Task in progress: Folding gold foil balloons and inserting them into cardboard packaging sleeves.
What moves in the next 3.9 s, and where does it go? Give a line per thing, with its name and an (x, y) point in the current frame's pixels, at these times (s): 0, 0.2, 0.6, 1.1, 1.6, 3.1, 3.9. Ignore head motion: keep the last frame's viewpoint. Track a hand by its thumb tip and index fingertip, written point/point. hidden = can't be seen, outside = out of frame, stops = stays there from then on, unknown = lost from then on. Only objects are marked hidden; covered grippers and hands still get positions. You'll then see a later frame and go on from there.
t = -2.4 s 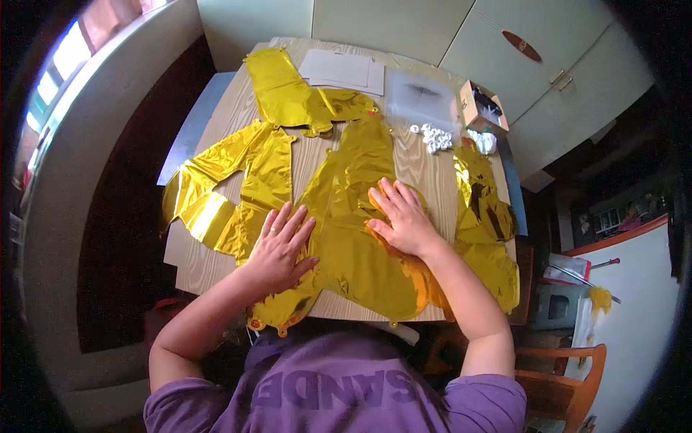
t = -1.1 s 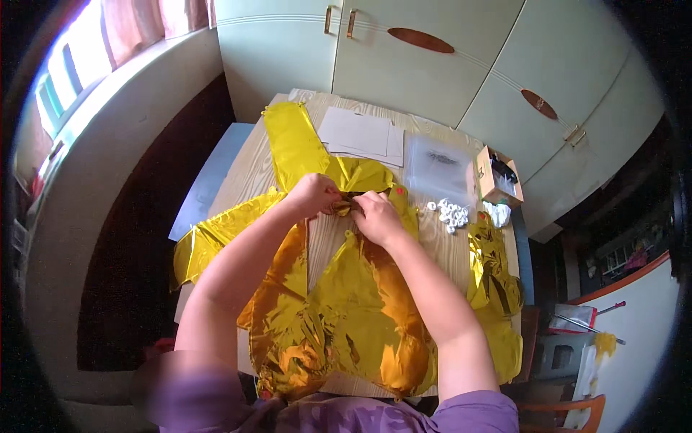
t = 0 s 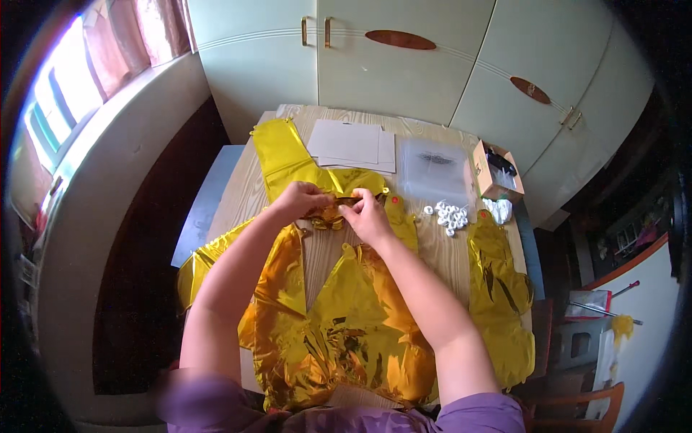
gold foil L balloon: (314, 179) (319, 180) (305, 152) (208, 78) (367, 251) (374, 379) (376, 377)
left hand: (329, 199)/(323, 202) (327, 195)/(321, 186) (294, 162)/(294, 167) (186, 80)/(188, 80) (351, 300)/(369, 280) (345, 378)/(355, 361) (342, 352)/(350, 321)
right hand: (339, 211)/(355, 193) (342, 210)/(358, 192) (342, 217)/(344, 201) (335, 214)/(334, 192) (416, 194)/(415, 180) outside (434, 396)/(432, 390)

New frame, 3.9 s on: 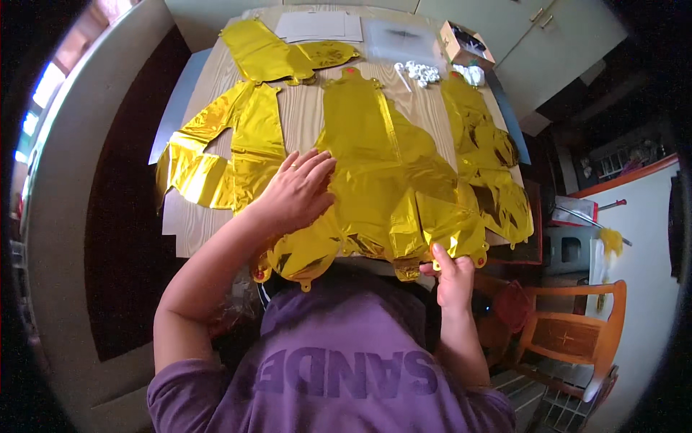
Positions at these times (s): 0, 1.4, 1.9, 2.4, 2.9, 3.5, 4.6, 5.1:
gold foil L balloon: (368, 179) (376, 152) (377, 145) (375, 144) (374, 143) (373, 141) (371, 148) (370, 147)
left hand: (329, 199)/(332, 160) (378, 208)/(395, 187) (376, 211)/(399, 187) (371, 214)/(398, 187) (372, 214)/(401, 186) (385, 212)/(405, 191) (387, 217)/(409, 197) (381, 227)/(409, 189)
right hand: (437, 244)/(433, 240) (447, 240)/(442, 237) (441, 234)/(447, 242) (410, 262)/(428, 224) (427, 247)/(432, 234) (434, 242)/(443, 236) (423, 242)/(434, 230) (435, 230)/(435, 214)

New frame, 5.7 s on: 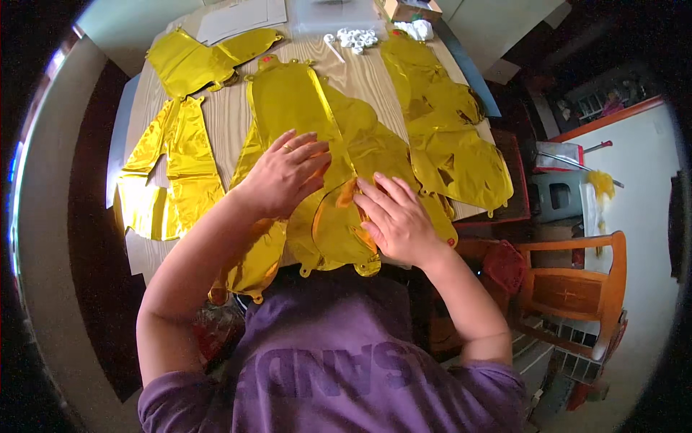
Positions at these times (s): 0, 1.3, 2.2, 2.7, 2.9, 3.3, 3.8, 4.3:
gold foil L balloon: (308, 130) (311, 144) (316, 125) (315, 130) (312, 126) stops
gold foil A balloon stack: (370, 162) (370, 162) (370, 162) (358, 170) (356, 166) (344, 163) stops
left hand: (318, 179)/(329, 156) (337, 209)/(357, 182) (318, 183)/(329, 158) (308, 176)/(312, 151) stops
right hand: (368, 224)/(359, 196) (363, 235)/(352, 201) (379, 251)/(366, 235) (384, 129)/(390, 118) (370, 116)/(382, 112) (344, 107)/(346, 114) (344, 133)/(338, 116) (351, 117)/(364, 122)

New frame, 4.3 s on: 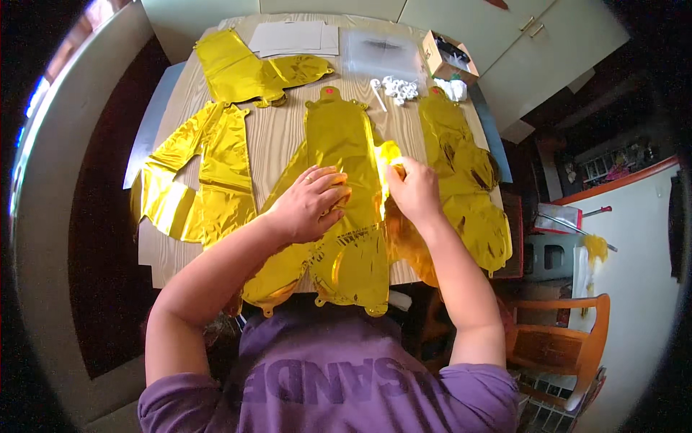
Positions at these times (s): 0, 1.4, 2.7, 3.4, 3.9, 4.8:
gold foil L balloon: (346, 160) (339, 179) (349, 208) (346, 200) (341, 196) (340, 160)
gold foil A balloon stack: (373, 211) (343, 220) (361, 238) (373, 239) (377, 238) (349, 236)
left hand: (337, 212)/(347, 191) (281, 236)/(288, 200) (358, 229)/(358, 172) (357, 247)/(363, 186) (354, 248)/(361, 187) (332, 227)/(352, 187)
right hand: (385, 167)/(394, 173) (369, 180)/(367, 151) (374, 196)/(369, 167) (391, 194)/(396, 163) (442, 283)/(441, 290) (378, 220)/(378, 190)

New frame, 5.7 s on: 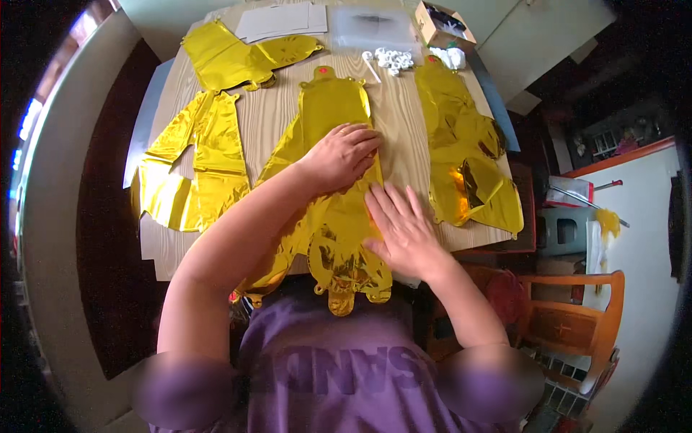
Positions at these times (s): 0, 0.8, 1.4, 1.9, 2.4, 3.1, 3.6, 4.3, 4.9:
gold foil L balloon: (335, 119) (336, 136) (338, 123) (333, 126) (333, 124) (326, 132) stops
gold foil A balloon stack: (337, 206) (322, 208) (345, 201) (348, 201) (343, 199) (331, 199) (345, 202) stops
left hand: (369, 159)/(380, 141) (268, 240)/(238, 184) (351, 242)/(352, 166) (313, 207)/(319, 174) (297, 167)/(299, 141) (291, 200)/(296, 177) (306, 210)/(310, 188) (302, 230)/(307, 185) (302, 233)/(306, 189)
right hand: (364, 241)/(371, 194) (363, 220)/(366, 194) (371, 206)/(361, 179) (369, 192)/(368, 167) (304, 285)/(298, 254) (317, 263)/(311, 239) (367, 219)/(364, 187) (313, 264)/(308, 247) (312, 274)/(310, 243)

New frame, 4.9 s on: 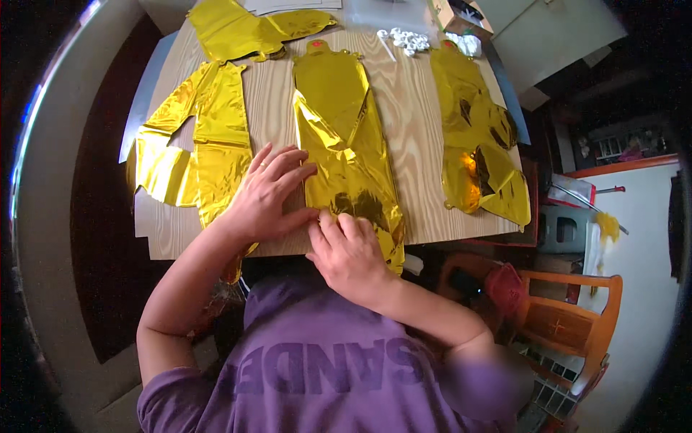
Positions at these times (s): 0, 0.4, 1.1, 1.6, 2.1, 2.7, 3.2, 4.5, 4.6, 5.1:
gold foil A balloon stack: (348, 184) (352, 180) (347, 177) (347, 171) (344, 173) (369, 170) stops
FALL printed cardboard sleeve: (292, 4) (292, 4) (292, 4) (292, 4) (292, 4) (292, 4) outside outside (402, 75) (362, 194)
left hand: (306, 211)/(313, 165) (306, 183)/(303, 138) (306, 145)/(309, 130) (303, 112)/(302, 97) (334, 192)/(318, 138) (355, 196)/(349, 141) (359, 196)/(352, 144) (348, 191)/(345, 138) (339, 189)/(346, 139) (271, 191)/(275, 150)
right hand: (315, 256)/(315, 222) (316, 257)/(314, 221) (316, 258)/(314, 223) (316, 259)/(311, 222) (355, 196)/(364, 152) (340, 22)/(342, 16) (318, 12)/outside (413, 58)/(402, 56) (404, 148)/(390, 147) (362, 309)/(359, 305)

